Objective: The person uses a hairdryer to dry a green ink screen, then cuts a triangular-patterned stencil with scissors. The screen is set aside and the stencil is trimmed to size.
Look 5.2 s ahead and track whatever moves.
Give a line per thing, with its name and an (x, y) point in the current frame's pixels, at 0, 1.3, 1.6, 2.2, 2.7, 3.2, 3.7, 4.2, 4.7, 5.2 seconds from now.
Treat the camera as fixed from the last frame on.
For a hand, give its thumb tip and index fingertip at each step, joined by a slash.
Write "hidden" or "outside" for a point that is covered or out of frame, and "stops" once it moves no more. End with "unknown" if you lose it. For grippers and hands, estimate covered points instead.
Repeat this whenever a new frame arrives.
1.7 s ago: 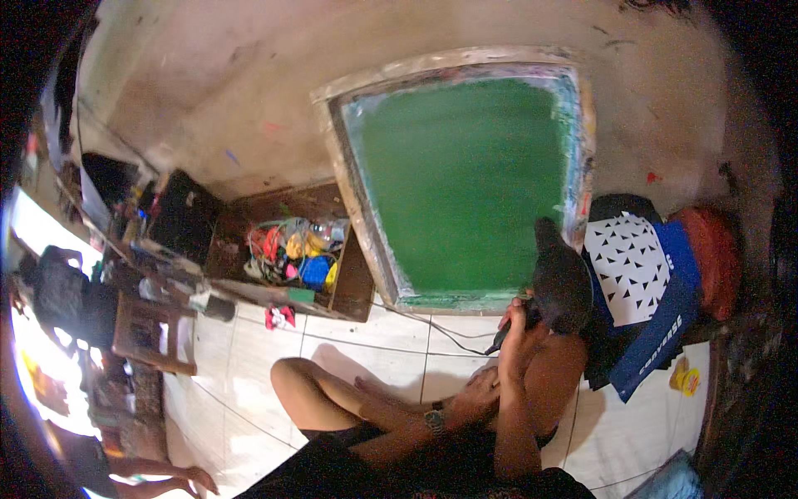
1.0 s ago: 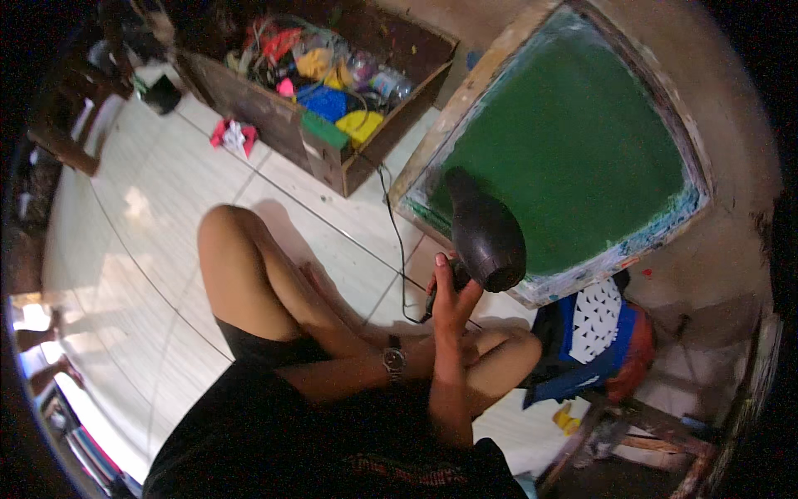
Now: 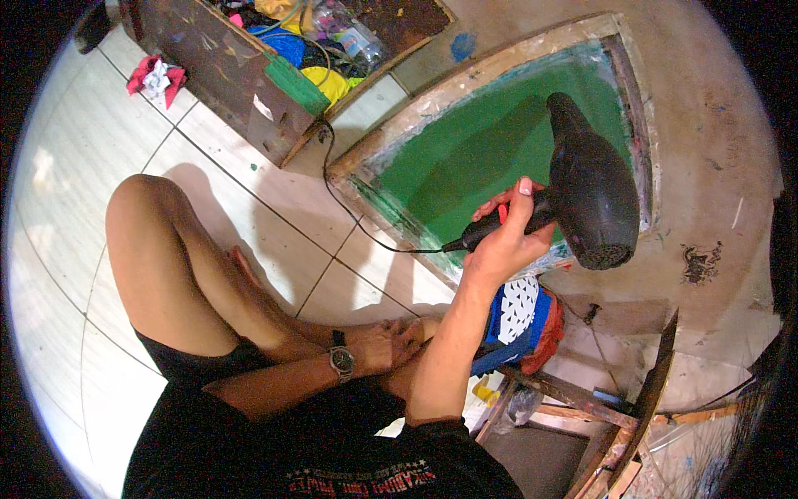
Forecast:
black hairdryer: (589, 193) (564, 199) (545, 201) (533, 205) (518, 209) (477, 218) (469, 222) (463, 222) (463, 221) (455, 223)
left hand: (402, 358)/(416, 343) (406, 358)/(415, 341) (404, 358)/(414, 341) (407, 358)/(418, 337) (405, 355)/(411, 336) (404, 356)/(410, 339) (403, 357)/(408, 340) (400, 356)/(406, 341) stops
right hand: (526, 181)/(524, 185) (499, 192)/(500, 197) (479, 198)/(480, 203) (466, 204)/(470, 206) (452, 211)/(454, 213) (416, 229)/(418, 231) (408, 232)/(414, 232) (401, 233)/(406, 232) stops

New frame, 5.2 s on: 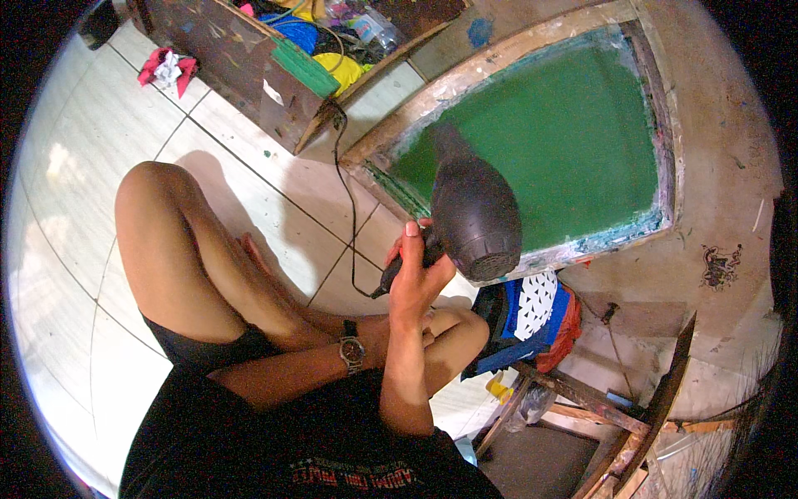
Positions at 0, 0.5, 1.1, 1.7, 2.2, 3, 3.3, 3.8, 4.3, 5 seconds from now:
black hairdryer: (473, 212) (438, 240) (469, 302) (444, 293) (414, 326) (440, 337) (580, 325) (663, 255) (674, 228) (675, 200)
green printing screen in a wooden frame: (536, 137) (536, 137) (536, 137) (541, 130) (595, 103) (603, 160) (537, 106) (498, 105) (507, 109) (510, 111)
left hand: (410, 347)/(414, 334) (403, 350)/(407, 337) (351, 384)/(351, 372) (538, 249)/(548, 249) (595, 240)/(597, 236) (703, 133)/(737, 115) (560, 49)/(561, 8) (479, 35)/(459, 15) (484, 41)/(466, 21) (480, 37)/(463, 22)
right hand: (412, 224)/(419, 224) (386, 258)/(390, 260) (434, 296)/(434, 297) (413, 297)/(404, 300) (380, 324)/(368, 329) (449, 319)/(444, 313) (559, 320)/(556, 309) (639, 244)/(629, 233) (644, 211)/(635, 207) (641, 186)/(627, 180)

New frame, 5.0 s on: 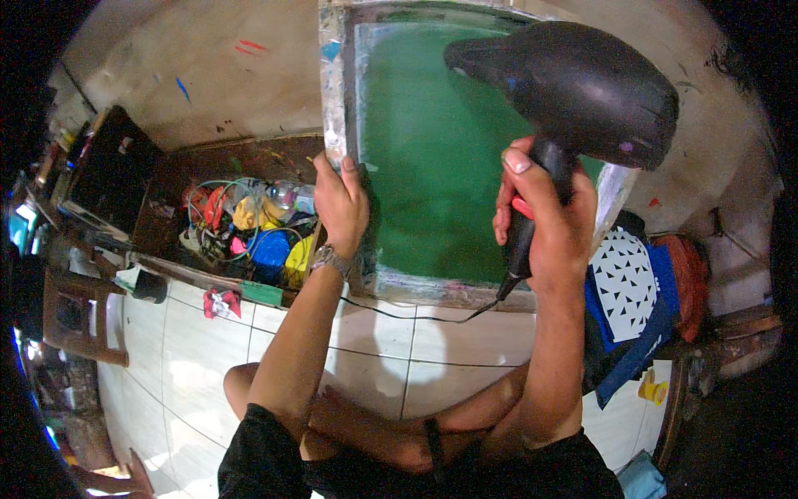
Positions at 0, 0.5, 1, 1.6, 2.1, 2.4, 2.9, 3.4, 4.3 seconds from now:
black hairdryer: (579, 97) (520, 176) (615, 176) (671, 158) (687, 196) (681, 200) (676, 220) (668, 235) (594, 228)
green printing screen in a wooden frame: (461, 152) (465, 169) (483, 156) (461, 153) (442, 149) (434, 143) (431, 146) (431, 150) (423, 143)
left hand: (347, 157)/(334, 156) (340, 156)/(337, 153) (336, 159)/(334, 158) (328, 159)/(326, 163) (319, 163)/(315, 163) (315, 165)/(307, 160) (310, 165)/(296, 157) (310, 163)/(295, 156) (314, 163)/(305, 162)
right hand: (511, 151)/(512, 152) (462, 242)/(476, 233) (542, 214)/(547, 207) (614, 180)/(610, 178) (637, 210)/(636, 202) (633, 219)/(634, 206) (633, 251)/(635, 234) (624, 272)/(639, 247) (536, 279)/(543, 241)

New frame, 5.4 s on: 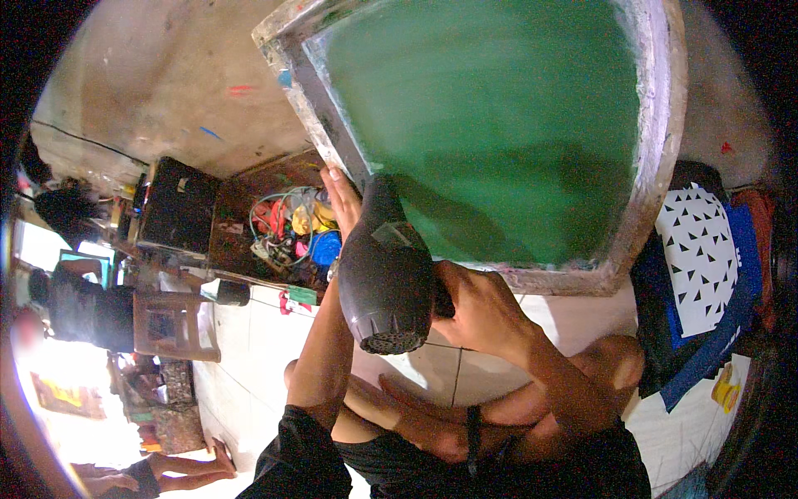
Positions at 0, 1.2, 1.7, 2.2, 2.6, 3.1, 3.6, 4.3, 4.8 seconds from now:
black hairdryer: (388, 274) (433, 321) (488, 305) (524, 295) (550, 293) (568, 288) (586, 293) (509, 305) (508, 343)
green printing screen in a wooden frame: (486, 125) (477, 129) (469, 119) (466, 116) (468, 113) (460, 108) (464, 104) (500, 127) (466, 156)
left hand: (337, 178)/(341, 173) (330, 173)/(313, 170) (326, 172)/(312, 167) (322, 173)/(309, 170) (323, 172)/(311, 169) (321, 172)/(309, 170) (327, 172)/(312, 169) outside outside
right hand: (424, 306)/(427, 270) (453, 357)/(467, 335) (488, 343)/(503, 318) (512, 334)/(524, 314) (525, 329)/(539, 312) (534, 324)/(547, 308) (539, 320)/(552, 306) (482, 344)/(490, 343) (468, 389)/(478, 376)

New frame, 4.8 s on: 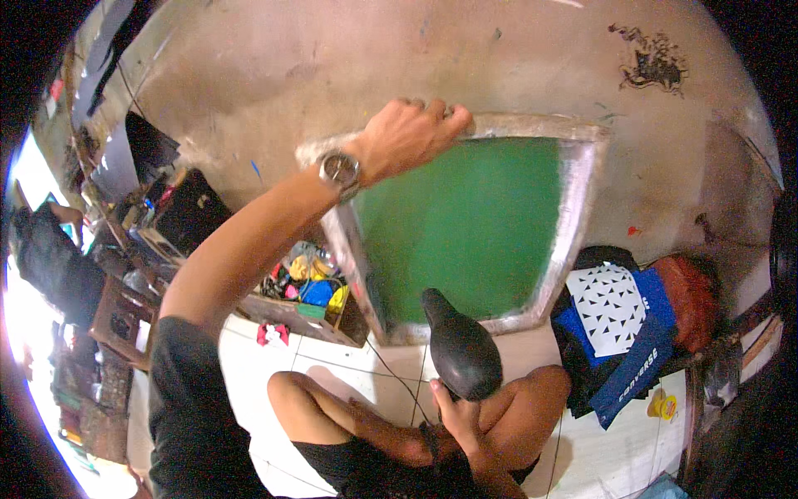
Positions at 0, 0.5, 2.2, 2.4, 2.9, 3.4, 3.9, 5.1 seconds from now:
black hairdryer: (463, 352) (566, 408) (548, 208) (543, 195) (502, 178) (470, 181) (458, 182) (420, 222)
green printing screen in a wooden frame: (455, 225) (429, 283) (452, 231) (451, 232) (451, 230) (449, 230) (445, 227) (436, 232)
left hand: (449, 133)/(452, 115) (433, 200)/(452, 193) (427, 128)/(418, 125) (349, 167)/(338, 151) (348, 236)/(366, 252) (354, 236)/(366, 257) (358, 233)/(370, 256) (361, 235)/(374, 239)
right hand: (434, 386)/(441, 378) (527, 448)/(517, 436) (503, 247)/(510, 241) (500, 233)/(508, 228) (467, 222)/(477, 216) (431, 231)/(445, 221) (425, 226)/(438, 221) (396, 268)/(409, 260)

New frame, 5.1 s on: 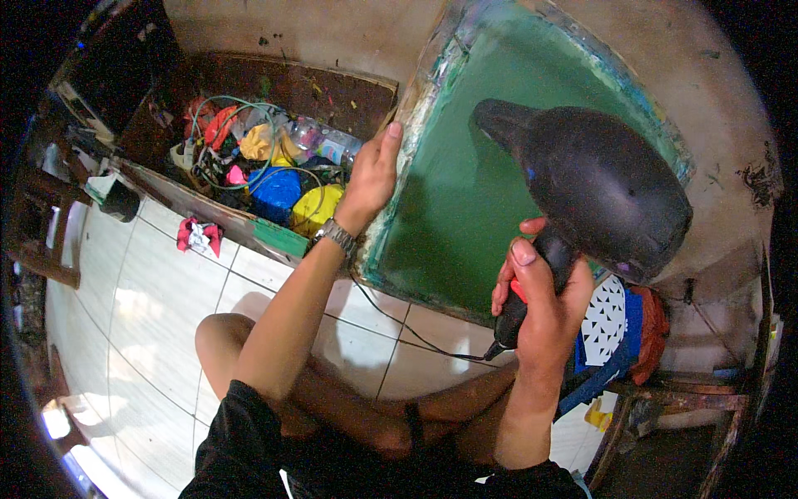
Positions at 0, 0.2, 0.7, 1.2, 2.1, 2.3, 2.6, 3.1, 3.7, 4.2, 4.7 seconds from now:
black hairdryer: (592, 190) (584, 193) (581, 257) (544, 265) (575, 276) (572, 275) (501, 296) (474, 311) (558, 318) (568, 307) (585, 295)
green printing screen in a wooden frame: (505, 168) (504, 172) (508, 179) (508, 176) (514, 190) (509, 191) (518, 194) (519, 192) (520, 190) (514, 179) (511, 173)
left hand: (394, 125)/(397, 134) (395, 125)/(400, 133) (395, 121)/(396, 127) (377, 222)/(371, 180) (384, 240)/(368, 187) (383, 241)/(367, 187) (371, 236)/(366, 187) unknown
right hand: (517, 241)/(521, 225) (509, 246)/(514, 230) (507, 299)/(516, 286) (468, 306)/(478, 292) (494, 300)/(506, 286) (491, 303)/(500, 289) (444, 334)/(453, 321) (422, 350)/(436, 335) (493, 336)/(510, 324) (507, 330)/(525, 315) (527, 314)/(545, 298)

